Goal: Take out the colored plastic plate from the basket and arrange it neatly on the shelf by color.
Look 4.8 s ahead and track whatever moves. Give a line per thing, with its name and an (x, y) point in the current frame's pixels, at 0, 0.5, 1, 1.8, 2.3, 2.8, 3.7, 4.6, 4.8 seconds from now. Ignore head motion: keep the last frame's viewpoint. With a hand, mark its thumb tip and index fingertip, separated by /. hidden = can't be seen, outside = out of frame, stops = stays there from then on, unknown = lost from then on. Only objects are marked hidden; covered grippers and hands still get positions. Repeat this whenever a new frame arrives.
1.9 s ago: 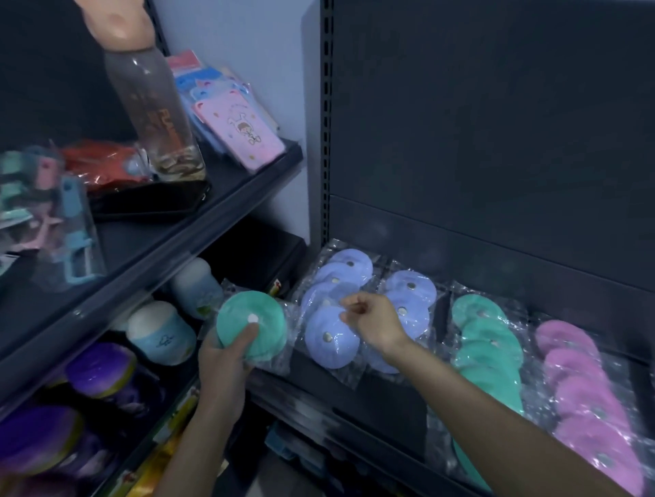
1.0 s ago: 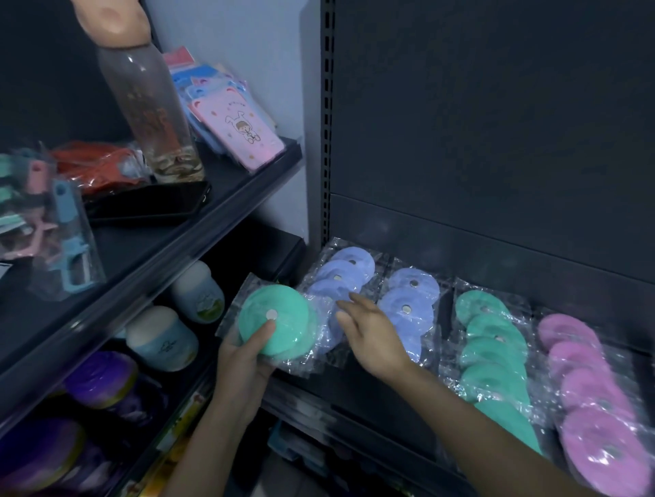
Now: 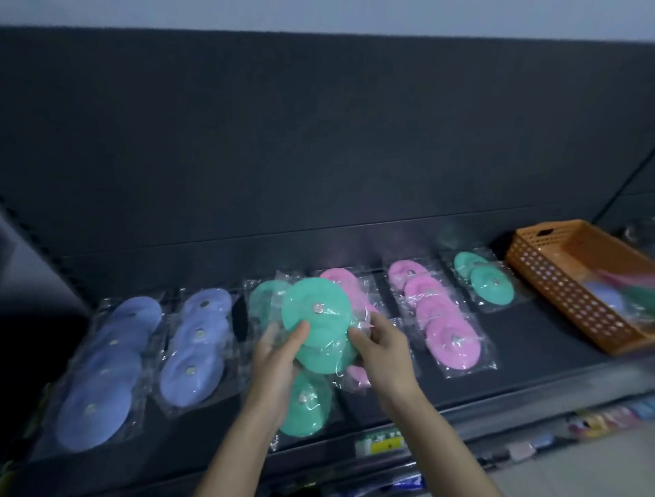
green plastic plate in clear wrapper: (316, 310) (478, 315) (538, 301) (514, 300) (518, 303) (509, 300) stops
green plastic plate in clear wrapper: (327, 347) (506, 351) (582, 337) (579, 325) (541, 334) (532, 327) stops
blue plastic plate in clear wrapper: hidden (593, 299) (593, 299) (593, 299) (593, 299) (593, 299) (593, 299) (594, 309) (613, 306)
left hand: (310, 326)/(306, 313) (473, 327)/(468, 324) (519, 308)/(528, 308) (493, 303)/(487, 293) (502, 292)/(496, 277) (508, 305)/(511, 290) (614, 279)/(608, 258) (601, 321)/(612, 298) (607, 299)/(610, 284)
right hand: (350, 330)/(348, 333) (522, 324)/(533, 339) (594, 318)/(605, 328) (589, 305)/(601, 312) (539, 338)/(538, 304) (524, 344)/(520, 309) (650, 288)/(642, 272) outside outside

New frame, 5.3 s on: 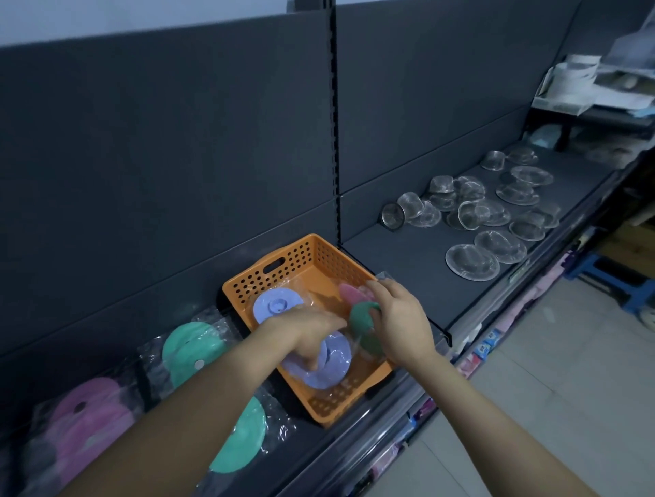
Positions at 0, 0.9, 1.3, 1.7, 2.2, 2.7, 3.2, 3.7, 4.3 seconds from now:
blue plastic plate in clear wrapper: (320, 359) (235, 293) (197, 318) (189, 332) (174, 362) (54, 486) outside outside hidden
blue plastic plate in clear wrapper: hidden (230, 264) (188, 293) (178, 300) (162, 325) (22, 456) outside hidden hidden
blue plastic plate in clear wrapper: (278, 306) (278, 306) (272, 307) (265, 295) (250, 271) (151, 383) outside outside outside
green plastic plate in clear wrapper: (365, 326) hidden hidden (328, 351) (328, 351) (328, 351) (328, 351) hidden hidden
pink plastic plate in clear wrapper: (354, 294) (343, 300) (339, 303) (339, 303) (339, 303) (339, 303) (339, 303) hidden hidden
left hand: (307, 365)/(342, 320) (218, 273)/(205, 278) (173, 303)/(162, 310) (173, 312)/(173, 309) (145, 344)/(123, 352) (10, 479)/outside outside unknown
right hand: (377, 312)/(369, 286) (310, 310)/(298, 282) (285, 323)/(270, 299) (276, 295)/(273, 299) (264, 274)/(254, 273) (158, 400)/(156, 388) outside outside outside

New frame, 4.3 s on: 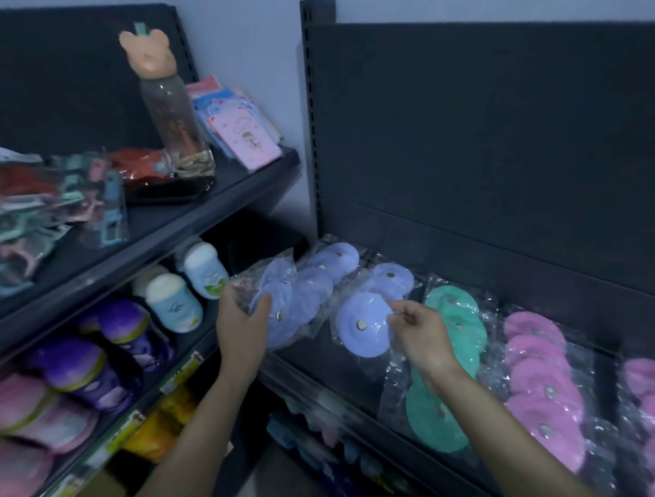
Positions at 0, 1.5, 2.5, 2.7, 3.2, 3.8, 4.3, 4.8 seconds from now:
blue plastic plate in clear wrapper: (274, 315) (280, 293) (345, 336) (345, 341) (352, 331) stops
blue plastic plate in clear wrapper: (278, 284) (302, 268) (454, 316) (457, 337) (453, 344) (365, 309) (351, 353) (350, 350)
blue plastic plate in clear wrapper: (365, 324) (278, 323) stops
left hand: (265, 293)/(259, 288) (274, 270)/(280, 253) (364, 318)/(361, 304) (366, 327)/(374, 318) (370, 356)/(387, 321) (347, 274)/(355, 303) (324, 324)/(337, 314) (323, 313)/(333, 300)
right hand: (392, 320)/(380, 316) (329, 272)/(328, 270) (474, 326)/(472, 337) (476, 348)/(473, 362) (472, 354)/(472, 369) (393, 331)/(387, 316) (379, 373)/(361, 350) (336, 359)/(339, 324)

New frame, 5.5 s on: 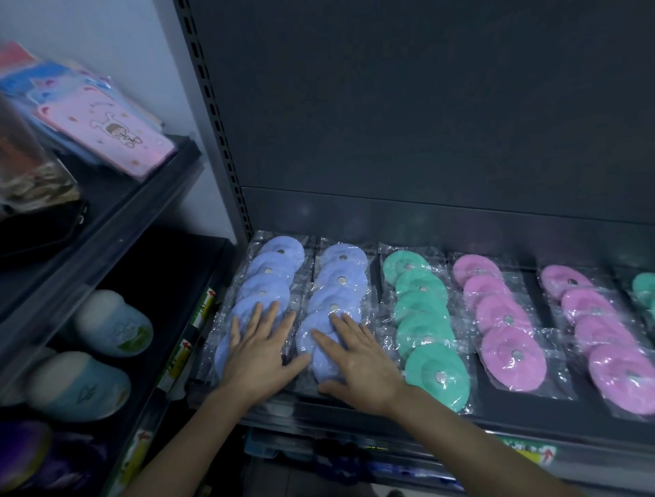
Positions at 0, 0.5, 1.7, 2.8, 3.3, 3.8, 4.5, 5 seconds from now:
left hand: (306, 349)/(290, 303) (310, 349)/(293, 301) (469, 372)/(457, 338) outside outside outside outside outside
right hand: (317, 378)/(313, 323) (339, 334)/(358, 306) (633, 422)/(634, 438) outside outside outside outside outside

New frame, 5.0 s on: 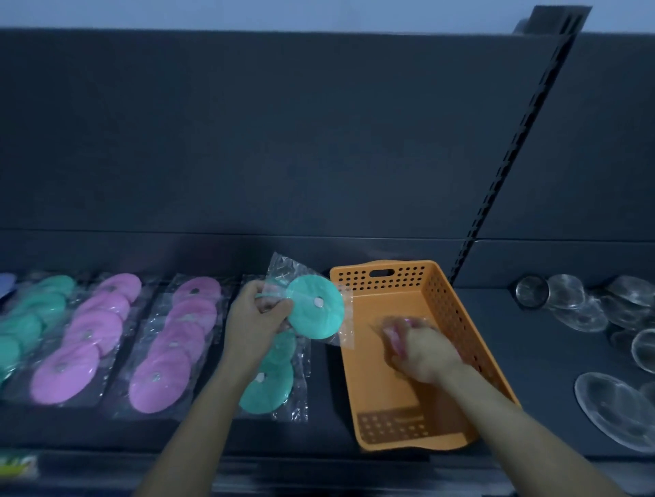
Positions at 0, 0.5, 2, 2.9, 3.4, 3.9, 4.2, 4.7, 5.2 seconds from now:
green plastic plate in clear wrapper: (314, 306) (273, 351) (253, 410) stops
pink plastic plate in clear wrapper: (401, 336) (385, 292) (286, 344) (162, 360) (76, 382) (53, 387) (55, 388) (50, 393) (50, 393)
pink plastic plate in clear wrapper: (411, 345) (394, 322) (295, 392) (234, 386) (190, 378) (144, 374) (124, 380) (114, 391) (143, 398)
left hand: (288, 301)/(281, 297) (247, 352)/(241, 349) (226, 343)/(249, 354) (129, 373)/(117, 380) (33, 406)/(33, 404) (16, 403)/outside (67, 407)/(74, 360) (58, 379)/(79, 358) (119, 378)/(121, 357)
right hand: (392, 355)/(390, 328) (391, 315)/(388, 309) (296, 351)/(300, 342) (245, 374)/(246, 369) (210, 376)/(210, 365) (161, 374)/(156, 370) (148, 379)/(129, 388) (142, 391)/(115, 396) (175, 377)/(185, 352)

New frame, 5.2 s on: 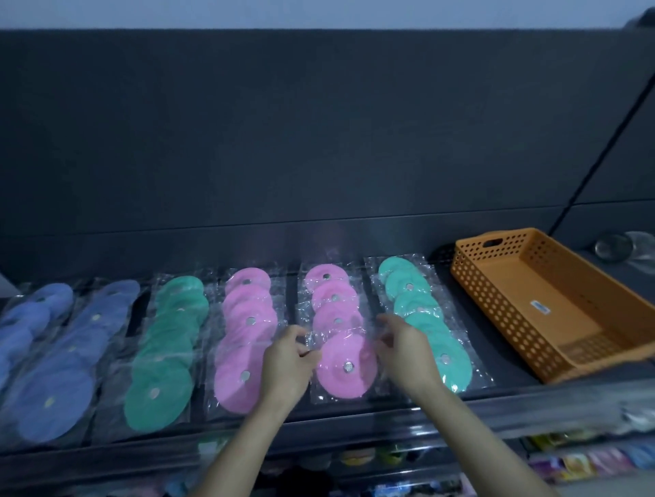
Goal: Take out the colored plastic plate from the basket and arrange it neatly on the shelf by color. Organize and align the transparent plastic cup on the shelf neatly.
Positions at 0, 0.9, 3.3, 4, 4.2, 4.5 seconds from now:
left hand: (317, 352)/(310, 333) (321, 356)/(320, 335) (654, 284)/(646, 271) outside outside outside
right hand: (381, 341)/(376, 320) (347, 382)/(346, 347) outside outside outside outside

